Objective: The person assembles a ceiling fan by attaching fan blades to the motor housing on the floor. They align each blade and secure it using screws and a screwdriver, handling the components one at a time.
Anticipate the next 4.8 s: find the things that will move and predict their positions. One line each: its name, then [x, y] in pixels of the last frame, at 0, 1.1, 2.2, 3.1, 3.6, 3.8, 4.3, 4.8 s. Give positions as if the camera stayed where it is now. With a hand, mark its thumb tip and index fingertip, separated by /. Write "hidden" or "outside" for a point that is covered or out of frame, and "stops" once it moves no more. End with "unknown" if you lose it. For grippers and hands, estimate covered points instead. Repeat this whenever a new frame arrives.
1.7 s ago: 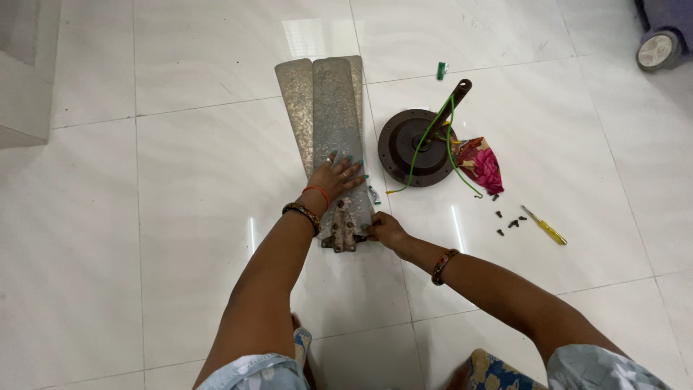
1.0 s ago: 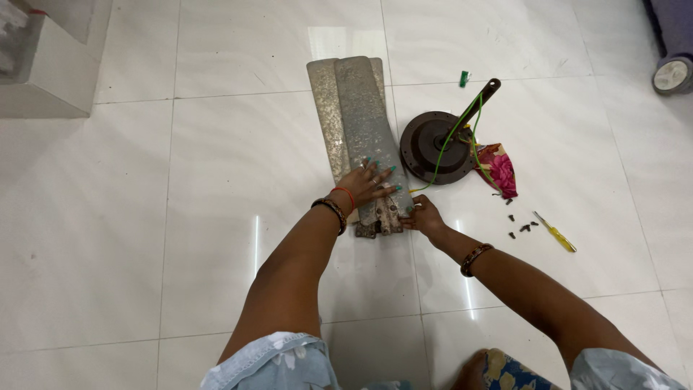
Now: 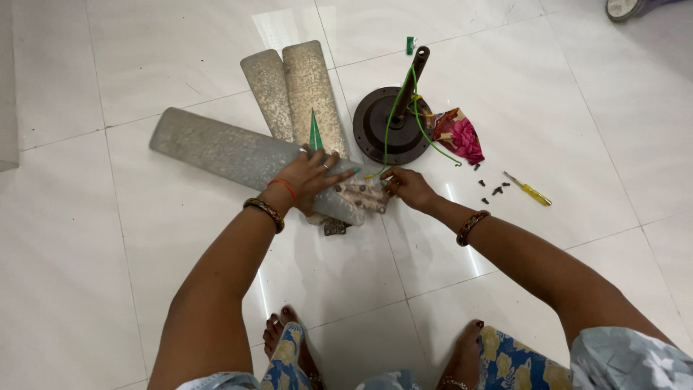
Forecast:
grey fan blade with metal bracket: [260, 163] [222, 191] [240, 200] [235, 194] [237, 198] [236, 197] [236, 194] [239, 202]
left hand: [312, 220]/[355, 170] [301, 204]/[306, 140] [315, 201]/[316, 139] [312, 202]/[313, 140] [313, 203]/[313, 140] [313, 202]/[312, 140] [315, 199]/[314, 138] [319, 206]/[316, 144]
right hand: [388, 184]/[382, 178] [407, 172]/[417, 140] [424, 185]/[413, 155] [482, 212]/[475, 197] [455, 223]/[439, 213] [430, 232]/[420, 225] [381, 208]/[375, 200] [355, 149]/[345, 138]

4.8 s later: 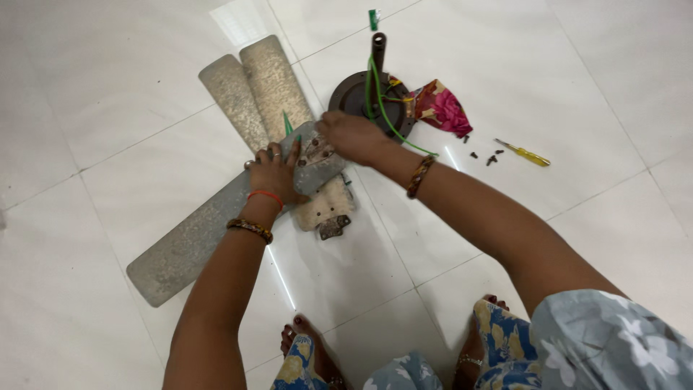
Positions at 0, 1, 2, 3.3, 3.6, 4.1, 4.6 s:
right hand: [335, 139]/[322, 128] [355, 144]/[347, 139] [354, 142]/[346, 140] [354, 147]/[348, 144] [354, 148]/[348, 140] [349, 150]/[340, 137] [348, 150]/[344, 138]

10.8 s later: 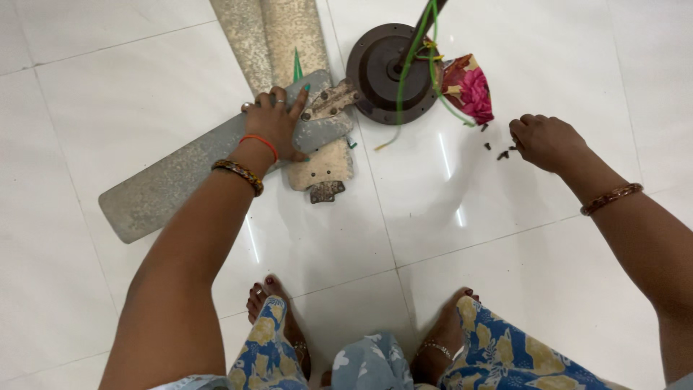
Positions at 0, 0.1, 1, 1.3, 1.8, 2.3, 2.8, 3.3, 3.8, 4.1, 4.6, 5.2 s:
grey fan blade with metal bracket: [220, 160] [219, 159] [216, 156] [216, 151] [215, 149] [216, 146] [218, 146] [218, 146] [219, 146] [219, 147] [223, 148] [224, 153]
right hand: [514, 138]/[521, 134] [525, 145]/[529, 142] [420, 161]/[416, 156] [373, 129]/[369, 119] [355, 97]/[348, 92] [351, 96]/[350, 91] [349, 97]/[358, 89] [354, 99]/[358, 90] [345, 95]/[359, 91] [356, 99]/[360, 92] stops

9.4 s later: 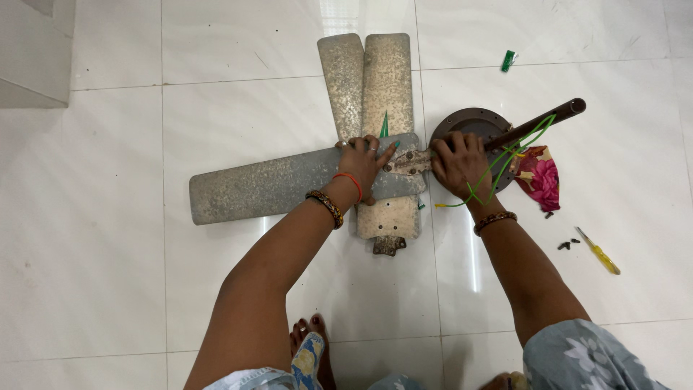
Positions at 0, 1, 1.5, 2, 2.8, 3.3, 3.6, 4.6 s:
right hand: [435, 157]/[439, 146] [436, 156]/[441, 148] [432, 153]/[441, 146] [437, 146]/[441, 145] [438, 169]/[445, 161] [435, 150]/[446, 147] [437, 153]/[446, 150] [414, 210]/[423, 213]

